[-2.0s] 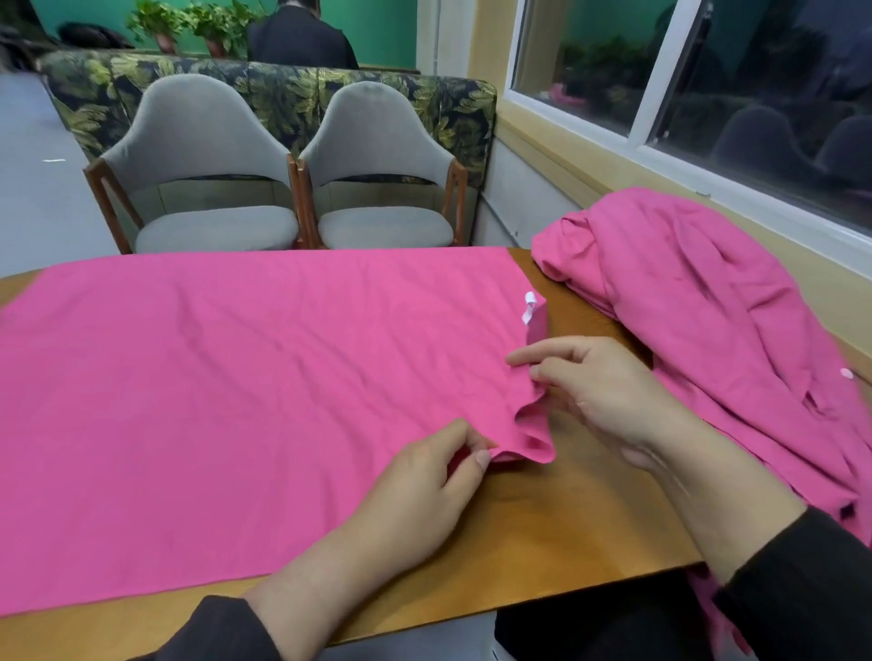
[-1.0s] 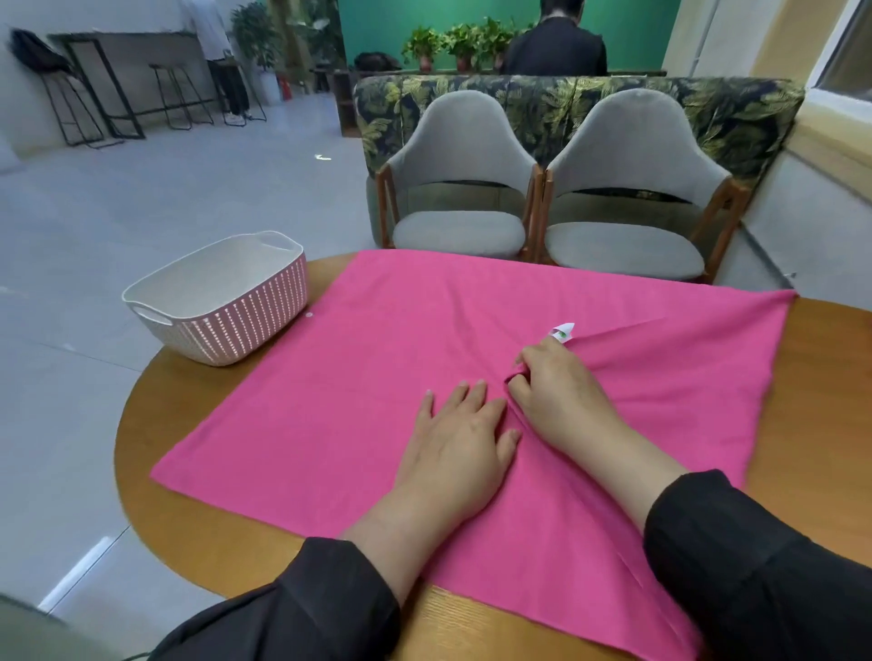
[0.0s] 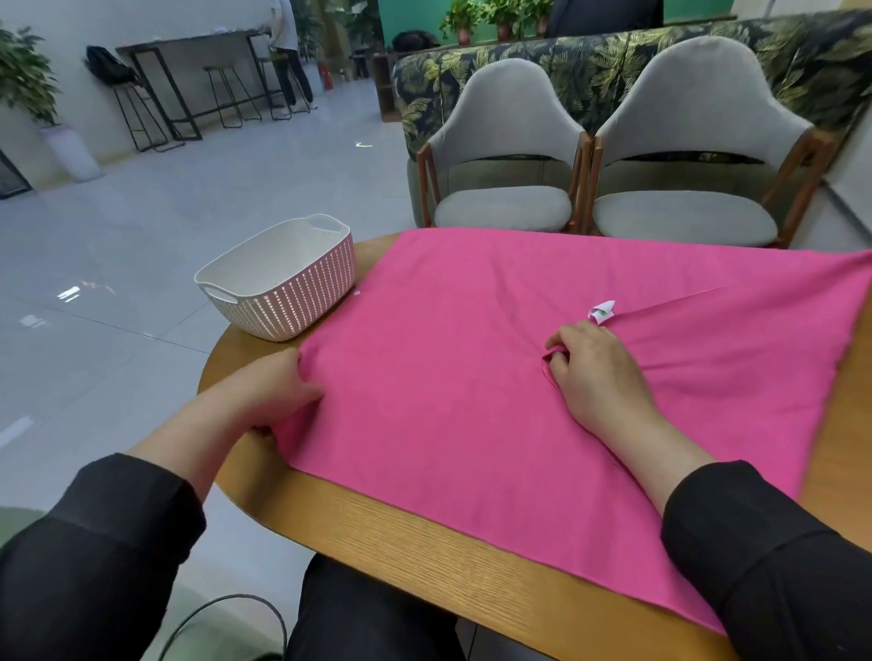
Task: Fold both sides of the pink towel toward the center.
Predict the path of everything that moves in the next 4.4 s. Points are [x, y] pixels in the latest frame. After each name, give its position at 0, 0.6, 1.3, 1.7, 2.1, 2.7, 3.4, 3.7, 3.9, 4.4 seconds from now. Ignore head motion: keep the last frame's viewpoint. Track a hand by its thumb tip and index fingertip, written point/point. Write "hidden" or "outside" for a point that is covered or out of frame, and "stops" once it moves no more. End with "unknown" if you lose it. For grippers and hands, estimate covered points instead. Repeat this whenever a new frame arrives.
large pink towel: [511, 382] [595, 365] [593, 340] [592, 335] [594, 340] [601, 336] [644, 407] [644, 412] [643, 388] [624, 353]
left hand: [322, 385]/[305, 367] [483, 295]/[484, 284] [560, 262]/[543, 269] [559, 265]/[538, 269] [555, 272]/[549, 269] [565, 268]/[548, 275] [589, 383]/[569, 381] [590, 360]/[579, 364] [582, 228]/[578, 240] [562, 266]/[551, 269]
right hand: [560, 351]/[551, 353] [650, 286]/[649, 277] [638, 268]/[646, 280] [653, 267]/[672, 282] [665, 271]/[684, 287] [671, 266]/[692, 285] [738, 394]/[772, 422] [738, 391]/[778, 422] [760, 240]/[777, 280] [716, 280]/[716, 296]

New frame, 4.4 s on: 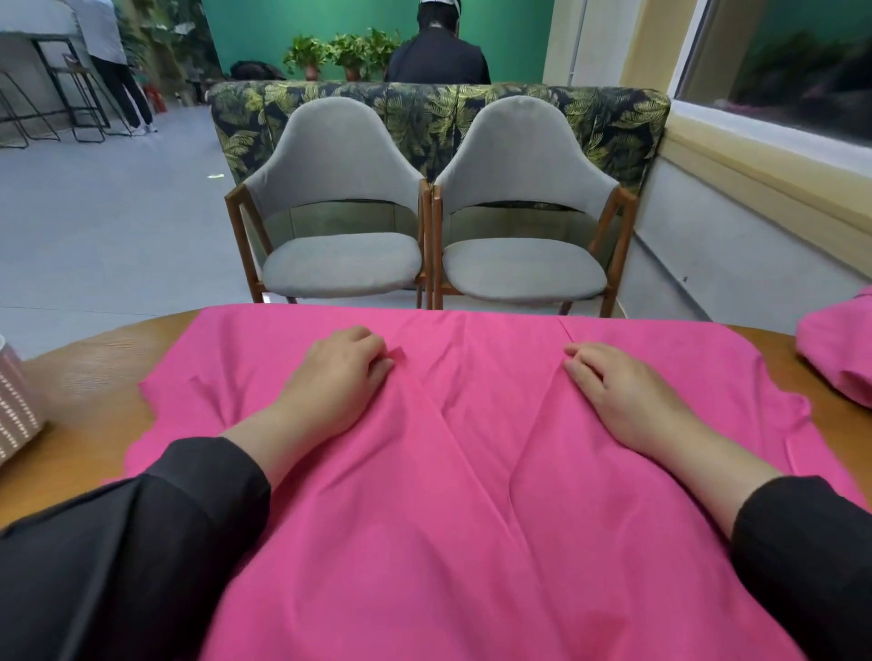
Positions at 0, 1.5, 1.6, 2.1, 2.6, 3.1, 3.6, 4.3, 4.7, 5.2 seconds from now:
large pink towel: [477, 477] [494, 544] [496, 570] [510, 641] [490, 489] [480, 479] [488, 557] [523, 659] [489, 494] [498, 490]
left hand: [389, 363]/[377, 366] [371, 457]/[359, 444] [366, 485]/[355, 471] [358, 560]/[347, 539] [389, 324]/[381, 337] [392, 342]/[376, 351] [371, 440]/[355, 445] [332, 342]/[336, 346] [423, 374]/[414, 384] [434, 378]/[416, 388]
right hand: [566, 369]/[569, 385] [645, 454]/[682, 497] [661, 483]/[704, 534] [716, 548]/[782, 617] [592, 336]/[612, 365] [595, 361]/[618, 388] [659, 468]/[699, 515] [806, 387]/[805, 443] [620, 353]/[641, 385] [623, 358]/[645, 388]

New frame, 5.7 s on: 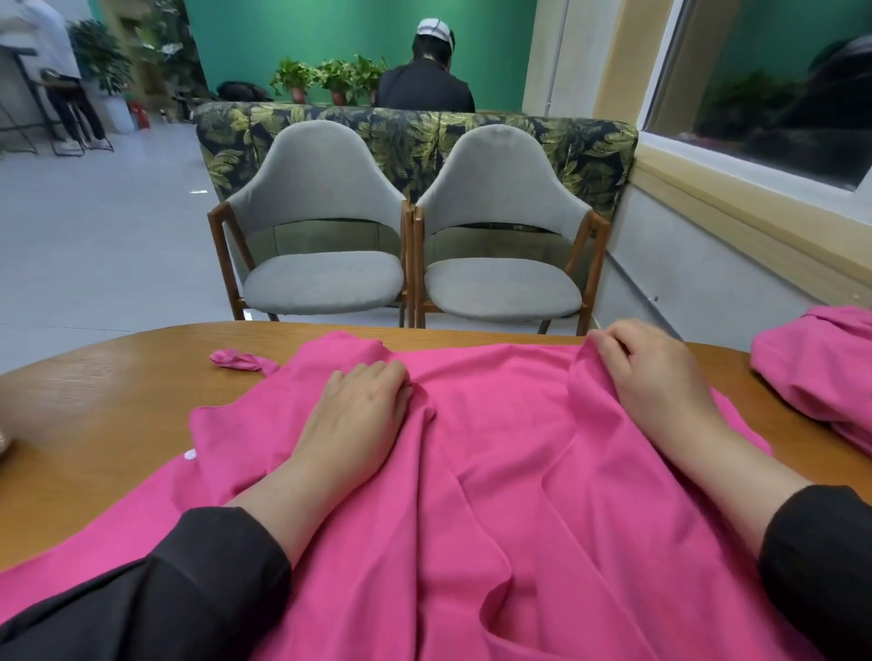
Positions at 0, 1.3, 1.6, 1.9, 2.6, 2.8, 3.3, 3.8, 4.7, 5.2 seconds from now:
large pink towel: [463, 504] [556, 489] [567, 481] [564, 483] [569, 481] [571, 479] [568, 482] [516, 489] [392, 477] [370, 471]
left hand: [411, 387]/[399, 400] [568, 345]/[568, 362] [579, 383]/[571, 385] [565, 335]/[553, 351] [568, 340]/[555, 351] [568, 347]/[554, 354] [573, 349]/[556, 355] [503, 397]/[489, 407] [298, 323]/[320, 340] [228, 262]/[243, 239]
right hand: [596, 331]/[603, 360] [662, 376]/[647, 365] [680, 361]/[672, 356] [683, 372]/[674, 380] [700, 377]/[698, 384] [705, 376]/[707, 377] [686, 353]/[706, 338] [590, 387]/[594, 381] [359, 370]/[367, 326] [379, 351]/[381, 345]

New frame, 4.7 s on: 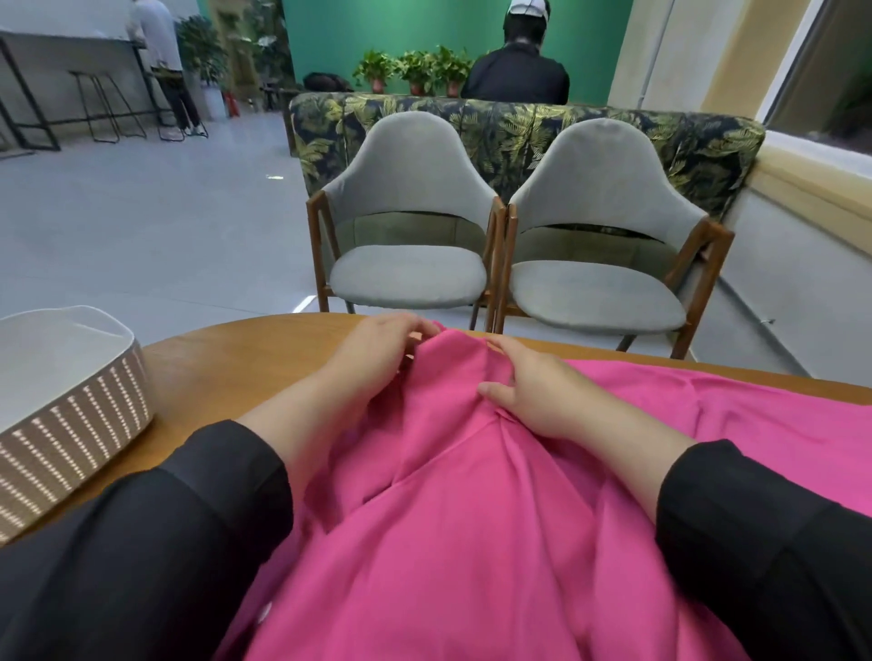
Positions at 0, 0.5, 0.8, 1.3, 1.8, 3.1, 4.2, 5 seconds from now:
large pink towel: [511, 504] [481, 491] [470, 496] [476, 502] [484, 504] [432, 481] [467, 484] [533, 491]
left hand: [422, 326]/[444, 347] [355, 256]/[371, 234] [336, 301]/[336, 284] [460, 431]/[424, 439] [465, 429]/[444, 408] [276, 350]/[269, 365] [283, 330]/[293, 303] [434, 334]/[425, 348]
right hand: [477, 382]/[483, 333] [493, 361]/[491, 354] [503, 357]/[515, 358] [472, 385]/[521, 407] [477, 398]/[498, 404] [445, 343]/[456, 361] [556, 354]/[533, 345] [632, 397]/[624, 380]

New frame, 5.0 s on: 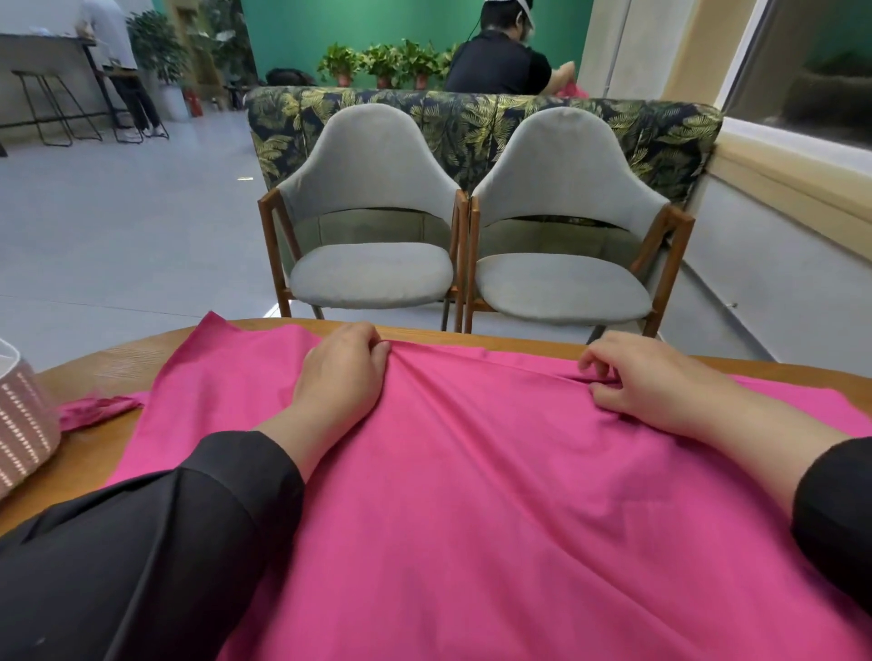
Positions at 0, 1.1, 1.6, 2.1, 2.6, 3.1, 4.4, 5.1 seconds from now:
large pink towel: [490, 497] [494, 488] [493, 487] [505, 455] [494, 485] [523, 472] [450, 470] [418, 475]
left hand: [382, 337]/[374, 352] [368, 329]/[363, 335] [403, 342]/[406, 337] [395, 269]/[392, 269] [503, 416]/[478, 383] [491, 366]/[495, 372] [172, 557]/[166, 525] [152, 502]/[166, 468]
right hand: [589, 393]/[581, 375] [617, 352]/[611, 351] [596, 363]/[585, 347] [639, 286]/[628, 291] [556, 399]/[572, 357] [580, 361]/[563, 354] [466, 468]/[478, 498] [345, 532]/[369, 530]

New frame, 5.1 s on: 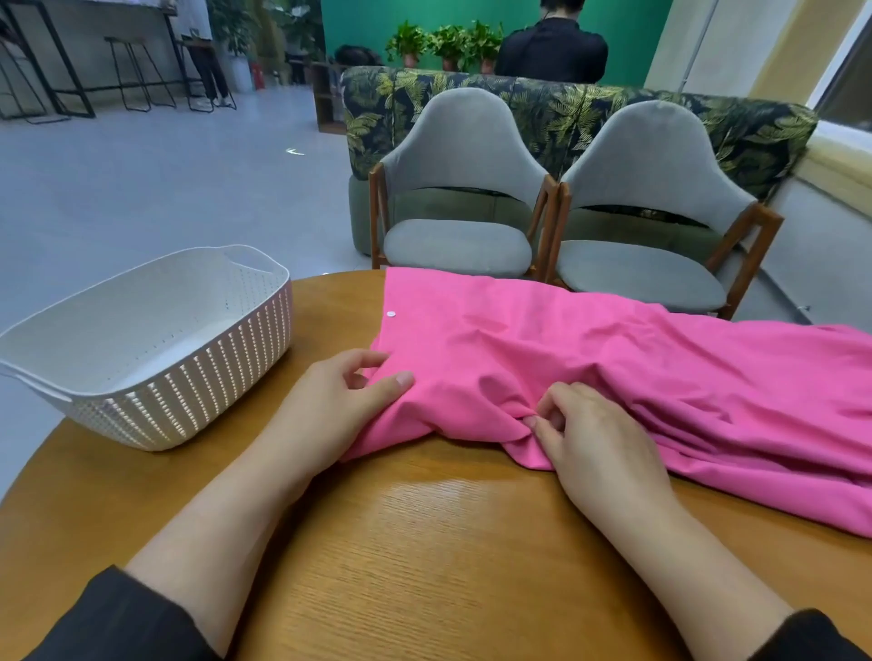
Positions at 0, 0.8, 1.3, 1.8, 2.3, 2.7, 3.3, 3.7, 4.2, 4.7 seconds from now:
large pink towel: [599, 375] [630, 428] [607, 421] [611, 426] [603, 438] [604, 438] [637, 430] [589, 418] [634, 425] [668, 442]
left hand: [414, 371]/[405, 355] [387, 460]/[359, 484] [378, 466]/[353, 475] [382, 485]/[349, 498] [348, 462]/[344, 387] [263, 391]/[251, 385] [507, 586]/[498, 541] [782, 549]/[763, 504] [813, 542]/[775, 495] outside
right hand: [524, 418]/[541, 420] [535, 505]/[549, 487] [529, 481]/[548, 485] [532, 500]/[557, 517] [511, 572]/[526, 522] [562, 550]/[562, 531] [743, 531]/[733, 524] outside outside outside

